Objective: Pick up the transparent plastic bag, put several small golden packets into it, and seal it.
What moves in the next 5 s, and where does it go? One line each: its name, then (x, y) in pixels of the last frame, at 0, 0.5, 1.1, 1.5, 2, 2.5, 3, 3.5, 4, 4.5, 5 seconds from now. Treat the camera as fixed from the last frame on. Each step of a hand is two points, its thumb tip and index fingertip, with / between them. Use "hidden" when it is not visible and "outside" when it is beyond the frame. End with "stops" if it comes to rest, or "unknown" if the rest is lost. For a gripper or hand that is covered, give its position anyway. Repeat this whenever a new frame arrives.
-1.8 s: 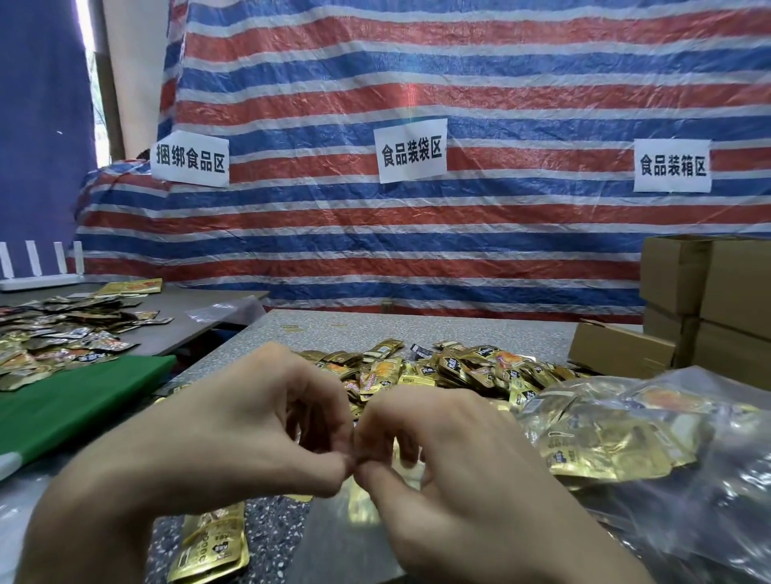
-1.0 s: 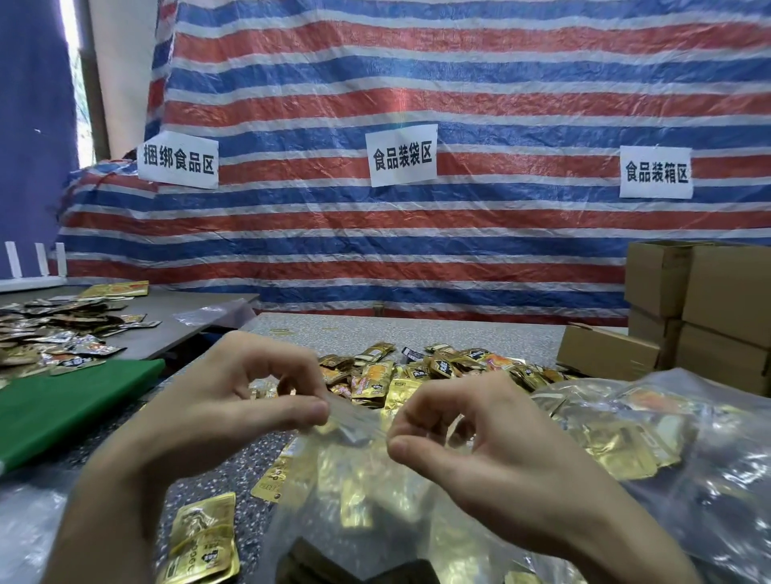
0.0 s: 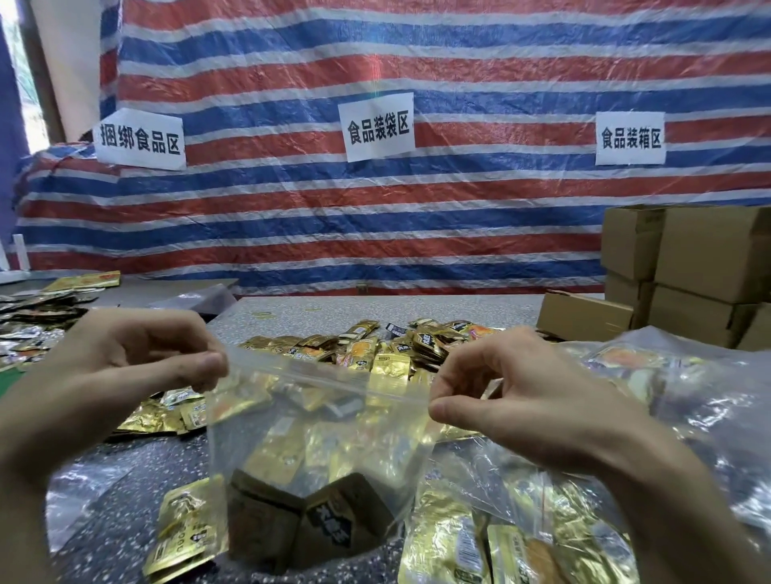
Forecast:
transparent zip bag with golden packets: (316, 458) (356, 475) (688, 442) (601, 384) stops
transparent zip bag with red line: hidden hidden hidden hidden hidden outside outside outside (357, 396) (358, 390) (346, 428)
left hand: (213, 358)/(214, 352) (368, 339)/(369, 354) (451, 398)/(460, 360) (443, 388)/(448, 365) (302, 351)/(315, 359) (180, 445)/(181, 429) (53, 564)/outside (58, 439)/(62, 454) (406, 340)/(420, 323) (353, 383)/(367, 382) (396, 353)/(391, 385)
right hand: (421, 404)/(434, 419) (394, 411)/(386, 424) (670, 334)/(677, 323) (569, 262)/(595, 248) (370, 333)/(366, 340) (387, 363)/(393, 374) (386, 364)/(391, 380) (383, 339)/(384, 378) (433, 263)/(418, 355) (411, 367)/(398, 384) (363, 396)/(387, 416)

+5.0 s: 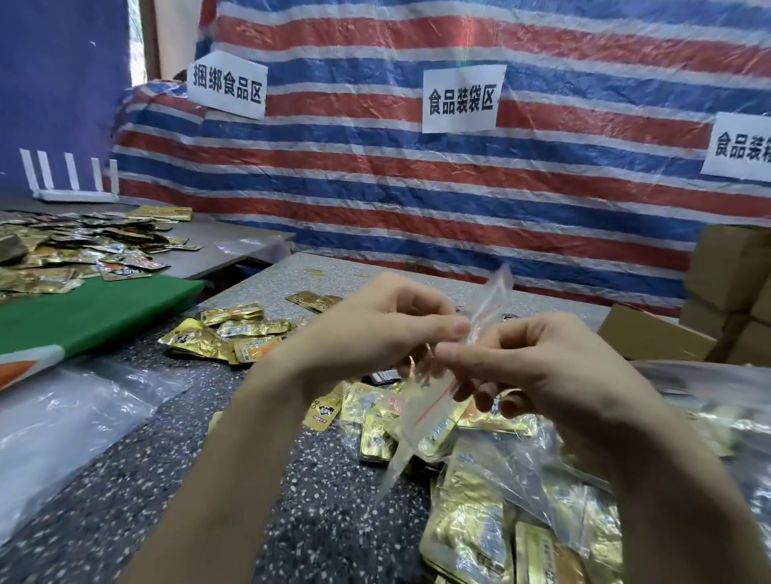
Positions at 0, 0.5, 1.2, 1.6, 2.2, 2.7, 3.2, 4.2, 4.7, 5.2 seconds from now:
transparent zip bag with red line: (440, 385) (427, 363) (361, 456) (367, 455) (371, 463) (361, 435) (362, 420) (397, 449) (406, 432) (467, 429)
small stack of golden packets: (217, 421) (217, 421) (217, 421) (239, 455) (301, 237) hidden (340, 451) hidden hidden hidden
left hand: (470, 328)/(459, 359) (360, 290)/(346, 322) (356, 333)/(317, 363) (267, 413)/(252, 425) (317, 218)/(291, 185) (451, 324)/(429, 277) (364, 289)/(360, 308) (324, 397)/(319, 385) (382, 368)/(374, 360) (420, 373)/(414, 362)
right hand: (438, 361)/(455, 387) (490, 341)/(523, 336) (434, 408)/(436, 413) (435, 408)/(438, 413) (428, 412)/(433, 420) (432, 386)/(430, 395) (443, 397)/(441, 404) (435, 424)/(445, 435) (447, 429)/(458, 440) (454, 422)/(460, 430)

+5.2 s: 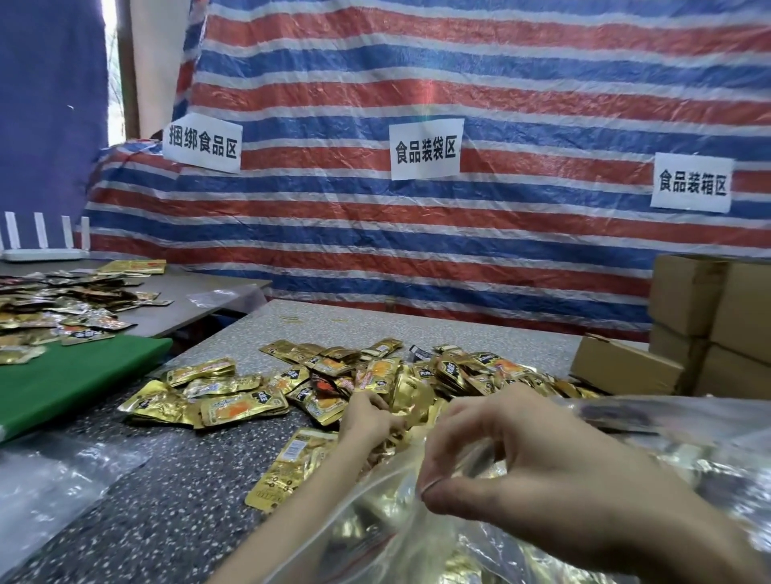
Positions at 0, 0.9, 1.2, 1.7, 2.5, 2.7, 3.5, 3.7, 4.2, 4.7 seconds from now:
transparent zip bag with red line: (379, 536) (342, 568) (324, 565) (323, 563) (339, 569) (344, 576) (309, 581) (309, 583) (325, 571) (352, 561)
bunch of golden packets: (410, 400) (293, 342) (321, 413) (335, 412) (318, 438) (309, 460) (293, 437) (301, 428) (311, 471) (314, 555)
left hand: (395, 423)/(389, 413) (287, 260)/(264, 254) (370, 307)/(311, 300) (385, 317)/(346, 321) (377, 341)/(342, 324) (384, 352)/(346, 344) (352, 320)/(315, 312) (353, 316)/(311, 289) (383, 350)/(356, 329) (402, 415)/(384, 410)
right hand: (406, 497)/(410, 507) (403, 491)/(406, 506) (398, 488)/(394, 492) (399, 501)/(393, 499) (404, 455)/(400, 452) (398, 451)/(391, 453) (396, 475)/(377, 482) (398, 476)/(382, 477) (405, 446)/(390, 461) (392, 432)/(382, 432)

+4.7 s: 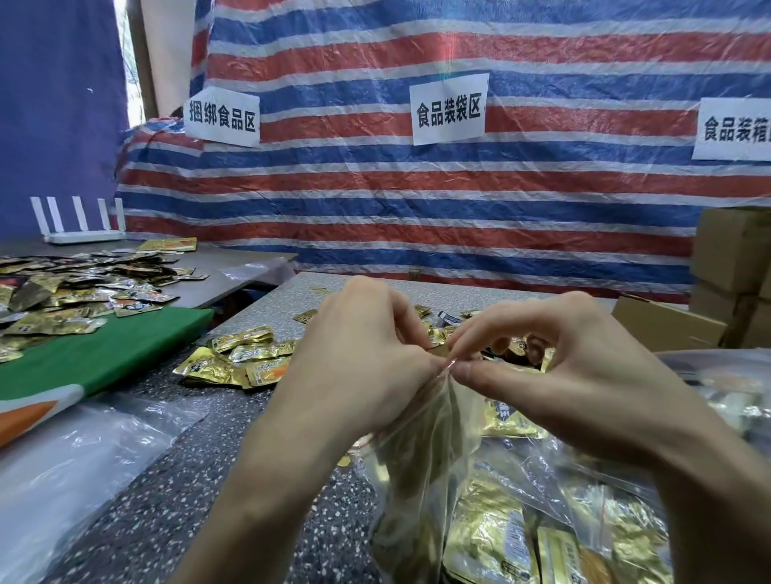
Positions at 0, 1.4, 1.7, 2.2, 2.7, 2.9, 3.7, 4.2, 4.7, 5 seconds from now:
transparent zip bag with red line: (416, 482) (413, 488) (404, 485) (381, 479) (390, 471) (397, 470) (400, 470) (397, 476) (395, 481) (388, 483)
small stack of golden packets: (404, 536) (396, 540) (401, 549) (367, 536) (364, 544) (373, 541) (374, 545) (364, 536) (368, 541) (361, 536)
bunch of golden packets: (431, 427) (453, 394) (441, 370) (432, 418) (406, 545) (411, 543) (414, 524) stops
left hand: (452, 360)/(436, 354) (403, 386)/(393, 400) (382, 449)/(397, 440) (368, 349)/(381, 350) (394, 322)/(392, 341) (384, 391)/(373, 397) (322, 394)/(306, 394) (381, 389)/(371, 394) (378, 394)/(376, 395) (372, 394)/(371, 394)
right hand: (449, 369)/(438, 370) (474, 386)/(458, 383) (469, 370)/(450, 361) (446, 402)/(439, 401) (450, 384)/(444, 384) (446, 370)/(447, 373) (494, 383)/(485, 364) (383, 382)/(383, 348) (373, 384)/(370, 382) (361, 394)/(366, 393)

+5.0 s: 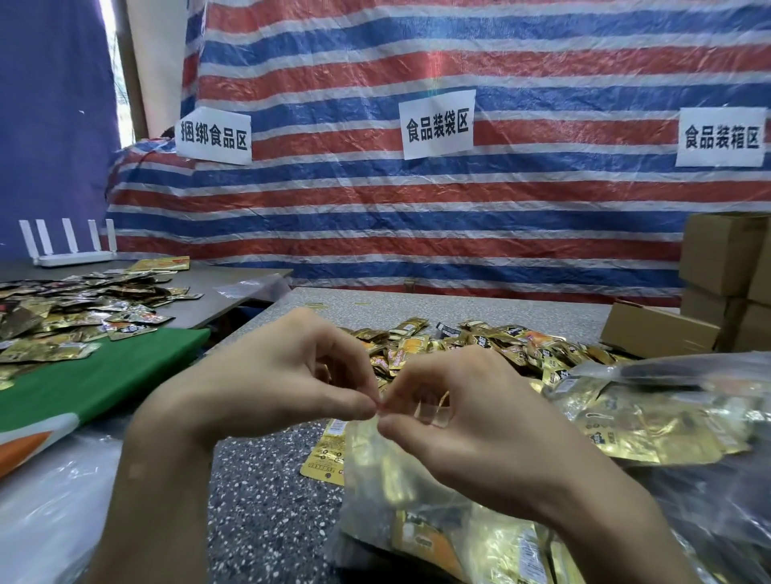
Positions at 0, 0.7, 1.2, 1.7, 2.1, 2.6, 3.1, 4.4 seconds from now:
transparent zip bag with red line: (404, 506) (405, 487) (404, 485) (400, 484) (400, 484) (396, 481) (386, 484) (381, 487)
small stack of golden packets: (379, 564) (375, 543) (377, 542) hidden hidden hidden hidden hidden
bunch of golden packets: (428, 548) (419, 535) (418, 535) (418, 538) (423, 536) (416, 535) stops
left hand: (383, 414)/(383, 415) (379, 409)/(369, 408) (399, 402)/(393, 405) (397, 399)/(391, 405) (420, 412)/(403, 414) (417, 415)/(411, 419) (429, 412)/(424, 415) (457, 411)/(440, 416)
right hand: (373, 415)/(377, 413) (398, 406)/(405, 409) (399, 402)/(407, 406) (407, 405)/(416, 408) (400, 412)/(405, 402) (409, 414)/(413, 407) (427, 408)/(441, 416) (441, 399)/(456, 408)

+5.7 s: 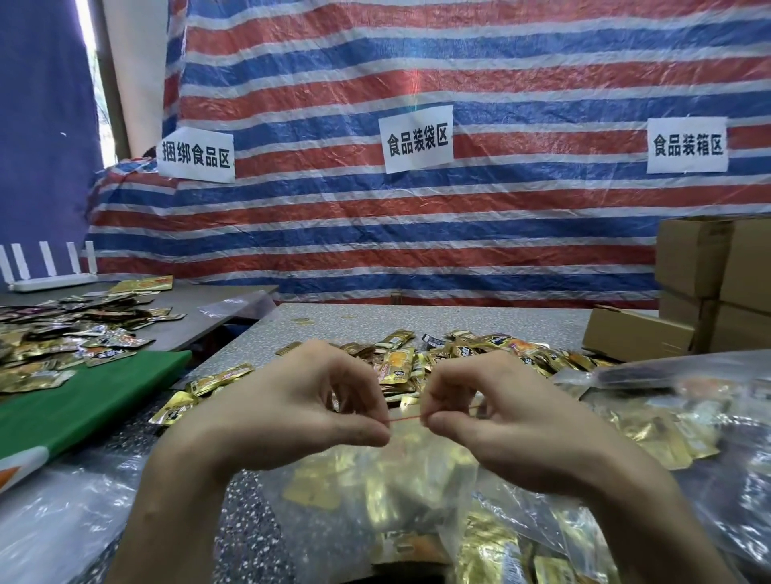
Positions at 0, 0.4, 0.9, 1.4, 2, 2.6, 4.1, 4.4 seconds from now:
transparent zip bag with red line: (371, 506) (380, 501) (390, 501) (385, 500) (369, 496) (328, 467) (669, 430) (669, 430)
small stack of golden packets: hidden hidden hidden (349, 560) (324, 554) (289, 497) hidden hidden
bunch of golden packets: (410, 554) (407, 558) (411, 564) (404, 566) (389, 581) (328, 538) hidden hidden
left hand: (399, 443)/(389, 443) (389, 439)/(381, 437) (380, 424)/(371, 430) (375, 415)/(348, 424) (338, 396)/(326, 413) (314, 345)/(309, 364) (185, 477)/(193, 457) (91, 544)/(95, 562)
right hand: (419, 419)/(421, 426) (411, 416)/(426, 422) (408, 426)/(407, 423) (404, 427)/(392, 412) (388, 420)/(387, 424) (415, 434)/(453, 463) (441, 361)/(450, 374) (436, 371)/(439, 382)

